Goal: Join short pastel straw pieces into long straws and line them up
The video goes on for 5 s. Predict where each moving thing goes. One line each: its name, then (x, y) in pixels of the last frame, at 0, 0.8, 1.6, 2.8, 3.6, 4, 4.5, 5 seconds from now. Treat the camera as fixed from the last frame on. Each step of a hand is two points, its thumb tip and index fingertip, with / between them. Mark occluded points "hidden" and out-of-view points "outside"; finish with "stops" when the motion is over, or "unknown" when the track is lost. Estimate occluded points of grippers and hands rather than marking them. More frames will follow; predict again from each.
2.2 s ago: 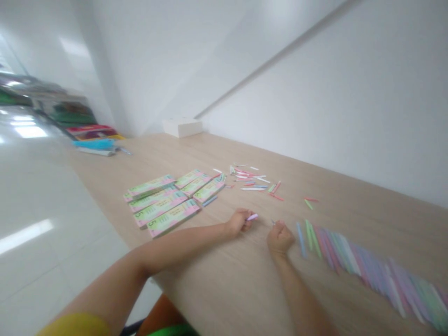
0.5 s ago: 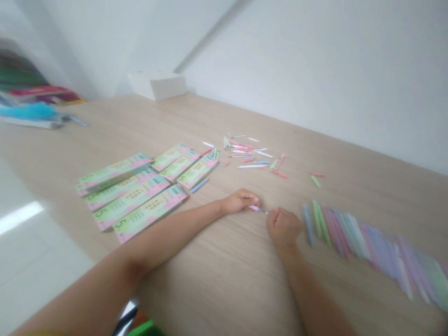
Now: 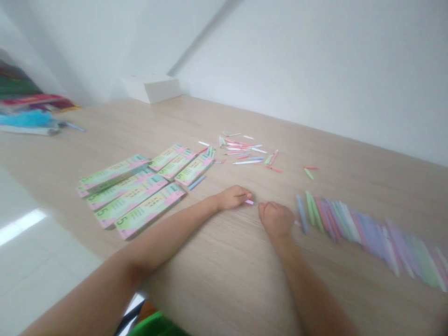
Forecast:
long lilac straw: (279, 215) (272, 220) (262, 212) (269, 232) (258, 239) (261, 243) (252, 249) (258, 253)
left hand: (255, 198)/(249, 208) (250, 216)/(268, 193) (255, 219)/(270, 193) (258, 226)/(264, 214) (245, 220)/(244, 222) (252, 227)/(241, 220) (240, 238)/(234, 246) (247, 238)/(246, 248)
right hand: (267, 203)/(268, 211) (254, 208)/(258, 208) (261, 206)/(250, 207) (289, 194)/(257, 225) (275, 200)/(246, 235) (277, 201)/(249, 240) (262, 209)/(242, 248) (263, 209)/(248, 251)

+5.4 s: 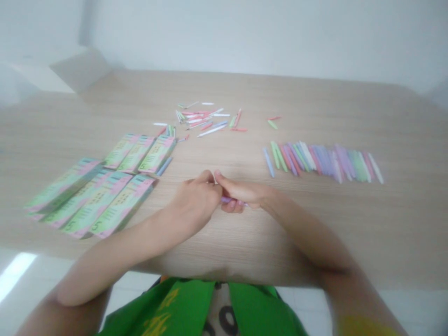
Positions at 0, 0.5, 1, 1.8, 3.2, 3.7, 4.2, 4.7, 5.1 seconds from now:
long lilac straw: (231, 201) (228, 181) (236, 188) (241, 193) (238, 199) (237, 204) (265, 168) (270, 145) (266, 147)
left hand: (214, 193)/(217, 197) (215, 187)/(215, 201) (226, 198)/(230, 208) (230, 207)/(226, 215) (222, 212)/(231, 205) (231, 207)/(224, 218) (231, 156)/(228, 148) (211, 155)/(212, 156) (217, 158)/(217, 157)
right hand: (217, 170)/(222, 202) (235, 151)/(234, 150) (235, 187)/(231, 187) (244, 181)/(244, 197) (237, 194)/(236, 198) (242, 193)/(239, 201) (260, 153)/(265, 162) (269, 148)/(274, 149) (266, 149)/(269, 156)

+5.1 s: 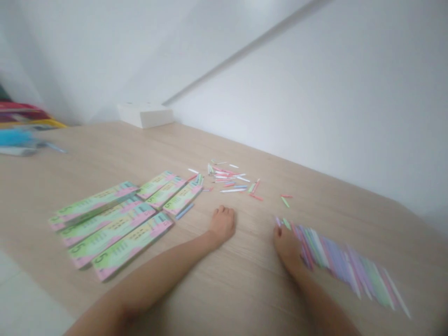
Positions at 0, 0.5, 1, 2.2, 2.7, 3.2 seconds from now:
long lilac straw: (279, 225) (281, 229) (283, 234) stops
short pink straw piece: hidden hidden hidden (253, 212) (258, 235) (257, 235)
left hand: (233, 219)/(232, 218) (232, 220)/(231, 219) (219, 195)/(219, 191) (255, 213)/(249, 213) (253, 242)/(253, 235) (221, 176)/(217, 177)
right hand: (279, 226)/(280, 233) (270, 225)/(269, 233) (263, 231)/(264, 238) (258, 231)/(257, 232) (256, 235)/(246, 235) (256, 232)/(252, 238)

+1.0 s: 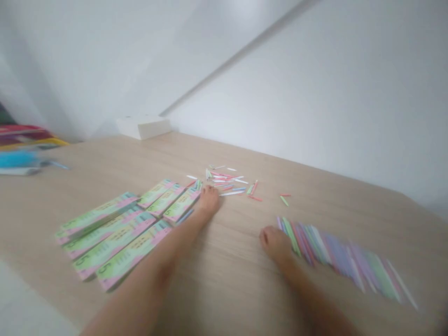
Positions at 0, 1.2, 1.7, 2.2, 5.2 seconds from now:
short pink straw piece: hidden (252, 214) (258, 236) (256, 236) (246, 261)
left hand: (218, 199)/(218, 196) (254, 215)/(249, 215) (253, 243)/(253, 236) (219, 181)/(214, 181) unknown
right hand: (263, 232)/(265, 239) (258, 232)/(257, 233) (255, 236)/(246, 237) (255, 233)/(252, 240) (240, 255)/(240, 265)

